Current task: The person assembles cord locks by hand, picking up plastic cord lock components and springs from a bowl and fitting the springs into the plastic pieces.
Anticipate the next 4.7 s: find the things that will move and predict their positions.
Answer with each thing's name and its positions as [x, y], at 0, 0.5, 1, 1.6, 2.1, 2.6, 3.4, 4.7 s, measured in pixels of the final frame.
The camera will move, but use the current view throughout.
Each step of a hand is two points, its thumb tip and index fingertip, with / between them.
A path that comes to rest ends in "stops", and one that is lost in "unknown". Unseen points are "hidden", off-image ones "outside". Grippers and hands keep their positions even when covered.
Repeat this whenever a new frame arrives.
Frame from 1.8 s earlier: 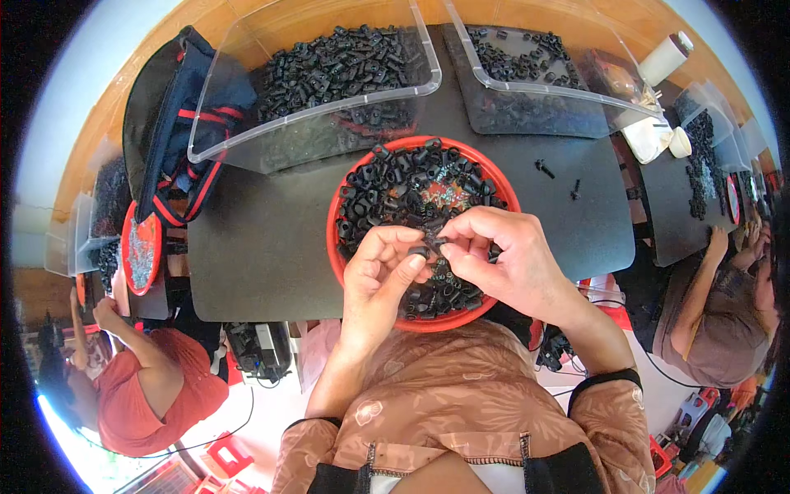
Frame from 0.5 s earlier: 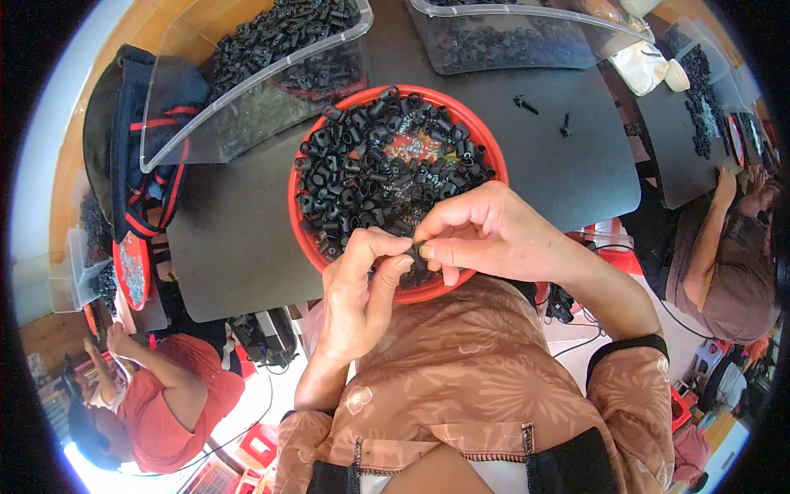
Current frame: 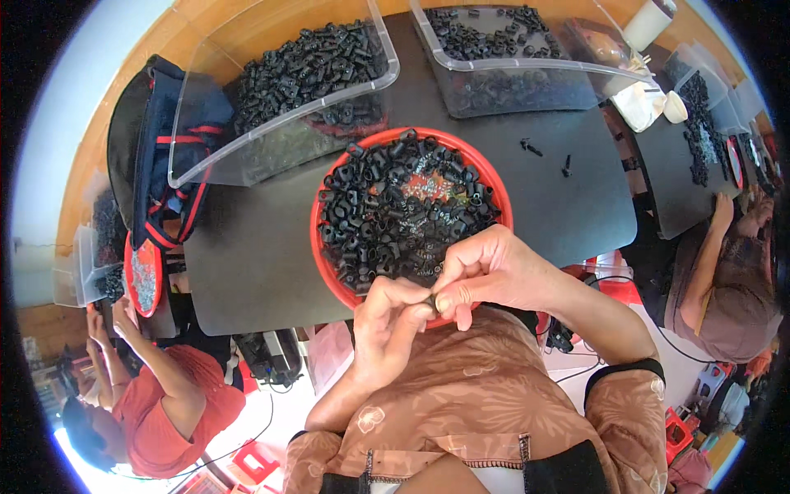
black plastic cord lock: [430, 303] [422, 260] hidden hidden hidden hidden hidden hidden
left hand: [423, 307]/[419, 298] [409, 266]/[402, 257] [355, 171]/[353, 151] [481, 479]/[518, 484] outside outside [415, 252]/[419, 243] [349, 213]/[350, 198]
right hand: [440, 298]/[440, 299] [444, 273]/[445, 276] [454, 167]/[450, 160] [430, 180]/[427, 172] [431, 176]/[440, 176] [434, 168]/[443, 161] [433, 263]/[435, 253] [477, 250]/[477, 248]

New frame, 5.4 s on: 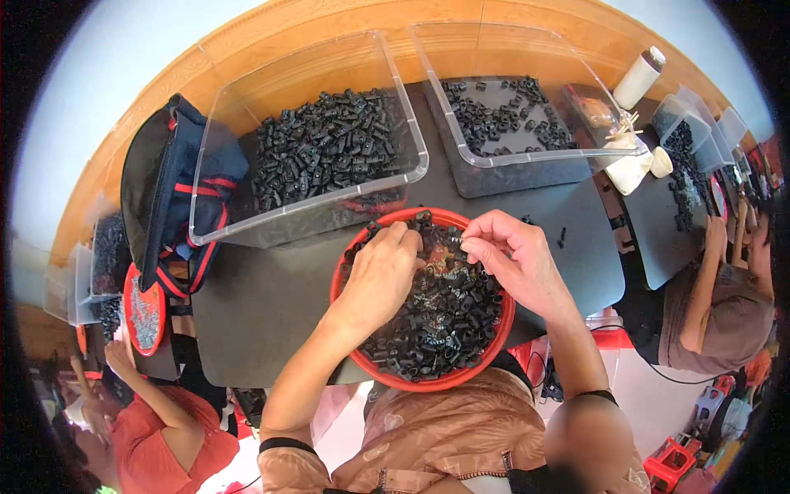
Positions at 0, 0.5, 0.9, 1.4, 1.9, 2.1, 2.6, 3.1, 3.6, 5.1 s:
black plastic cord lock body: hidden [409, 241] [415, 247] [406, 252] [385, 238] [388, 238] [390, 237] [392, 236] [407, 243] [412, 253]
small metal spring: [457, 240] [427, 243] hidden hidden hidden hidden hidden hidden hidden hidden
left hand: [416, 263]/[413, 250] [406, 238]/[405, 227] [408, 241]/[404, 237] [400, 247]/[401, 248] [374, 233]/[383, 231] [375, 236]/[387, 230] unknown
right hand: [468, 244]/[469, 242] [441, 247]/[442, 245] [434, 257]/[439, 252] [435, 246]/[438, 246] [429, 279]/[429, 271] [421, 277]/[424, 271] [413, 276]/[420, 267] [428, 266]/[433, 257] [423, 249]/[409, 219] [432, 259]/[426, 260]

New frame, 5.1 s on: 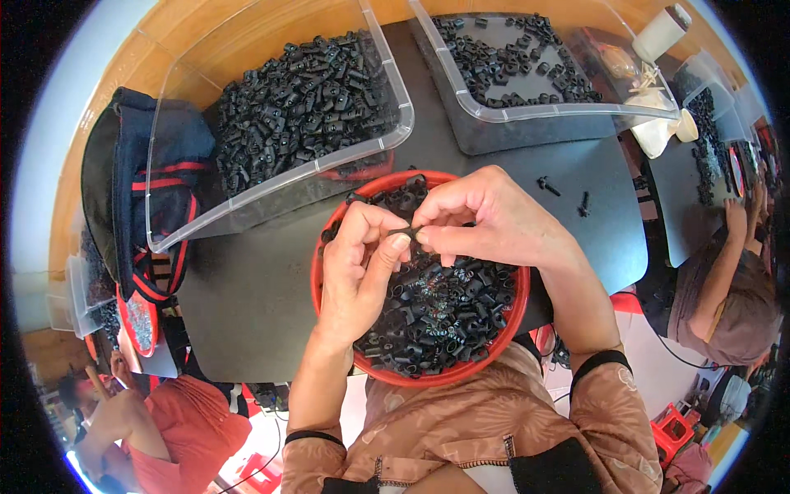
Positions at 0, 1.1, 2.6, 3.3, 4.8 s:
black plastic cord lock body: [404, 233] [394, 231] [396, 211] [399, 229] [376, 217]
black plastic cord lock plunger: [415, 232] [406, 232] [411, 213] hidden [425, 226]
left hand: [401, 235]/[397, 231] [368, 216]/[379, 211] [399, 229]/[390, 196] [404, 235]/[384, 172] [372, 221]/[377, 198]
right hand: [428, 240]/[422, 241] [418, 240]/[427, 243] [416, 226]/[417, 211] [423, 243]/[403, 211] [432, 239]/[429, 227]

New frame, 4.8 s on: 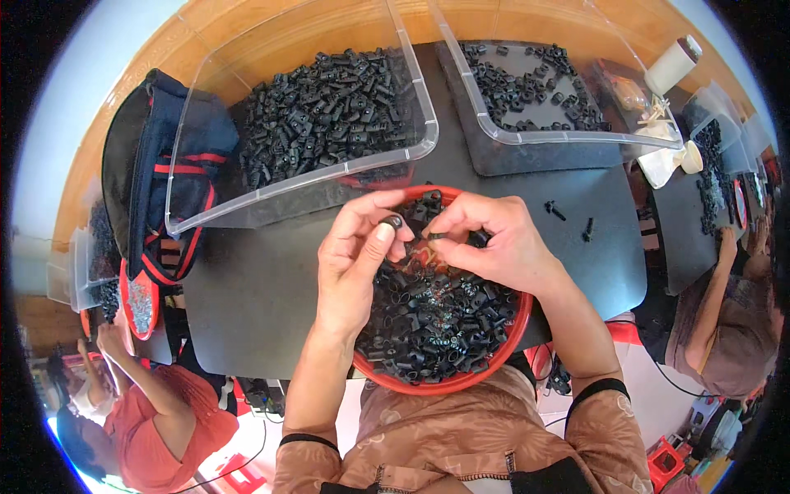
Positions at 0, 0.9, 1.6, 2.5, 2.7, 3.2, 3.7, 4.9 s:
black plastic cord lock body: [393, 222] [420, 244] [438, 260] [432, 249] [434, 251] [434, 255] [433, 246] [420, 234]
black plastic cord lock plunger: [437, 236] [433, 239] [444, 257] [440, 247] [442, 249] [444, 253] hidden hidden
left hand: [389, 226]/[395, 204] [418, 247]/[418, 238] [431, 266]/[429, 256] [428, 256]/[425, 247] [428, 256]/[425, 248] [425, 261]/[424, 252] [429, 253]/[430, 237] [417, 242]/[412, 230]
right hand: [442, 249]/[441, 238] [443, 248]/[429, 224] [450, 263]/[449, 263] [449, 255]/[444, 255] [448, 253]/[442, 252] [449, 262]/[448, 261] [444, 252]/[447, 256] [434, 244]/[430, 237]

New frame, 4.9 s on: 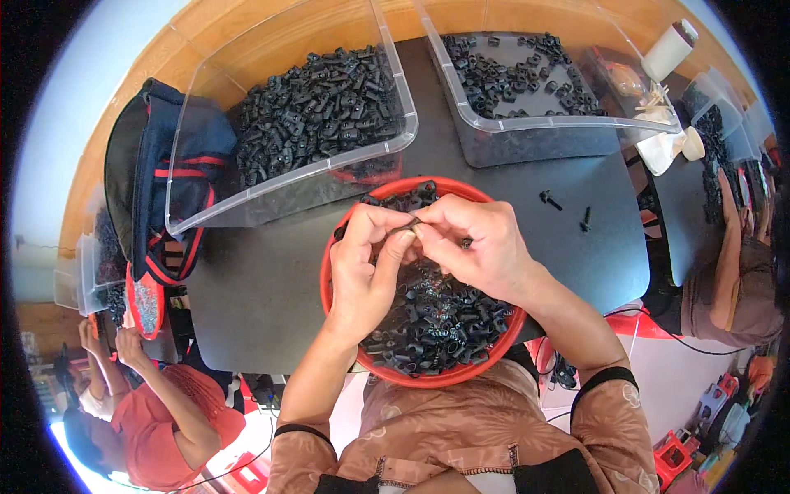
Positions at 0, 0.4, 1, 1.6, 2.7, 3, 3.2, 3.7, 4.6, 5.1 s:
black plastic cord lock body: [410, 227] [411, 226] [413, 230] [430, 236] [424, 229] [419, 230] [401, 220] [381, 212] stops
black plastic cord lock plunger: hidden hidden hidden hidden hidden [428, 223] [446, 199] hidden hidden hidden
left hand: [407, 235]/[402, 223] [406, 235]/[400, 209] [412, 236]/[411, 225] [428, 246]/[425, 233] [419, 238]/[420, 234] [418, 241]/[422, 223] [401, 227]/[405, 211] [376, 209]/[388, 204] unknown
right hand: [423, 237]/[419, 229] [413, 251]/[412, 216] [420, 251]/[425, 212] [441, 229]/[432, 249] [436, 235]/[420, 213] [438, 230]/[430, 212] [453, 212]/[454, 195] [438, 258]/[436, 251] [470, 304]/[465, 275] [488, 240]/[488, 233]

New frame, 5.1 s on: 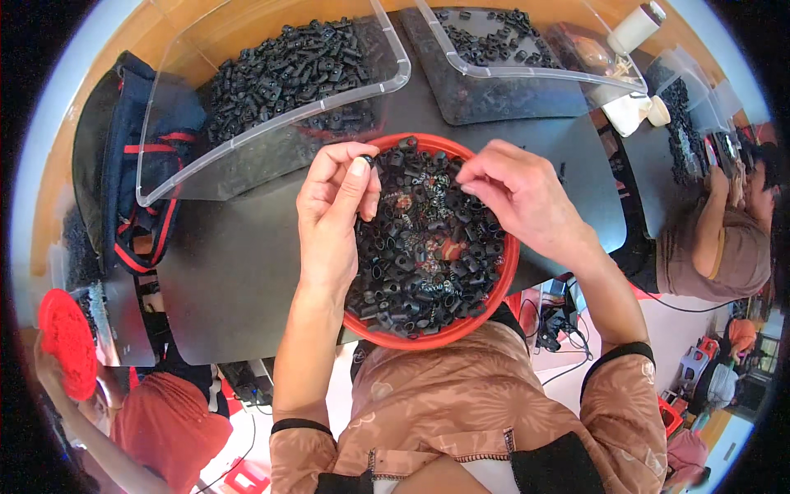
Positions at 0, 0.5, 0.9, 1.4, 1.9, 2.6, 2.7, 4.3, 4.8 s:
black plastic cord lock body: [367, 161] [370, 162] [388, 173] [410, 188] [414, 192] [414, 196] [418, 196] hidden hidden
right hand: [475, 188]/[475, 181] [449, 250]/[447, 237] [441, 246]/[443, 237] [443, 187]/[425, 167] [438, 189]/[427, 178] [431, 195]/[426, 196] [434, 192]/[428, 193] [492, 148]/[493, 154] [500, 147]/[500, 156]

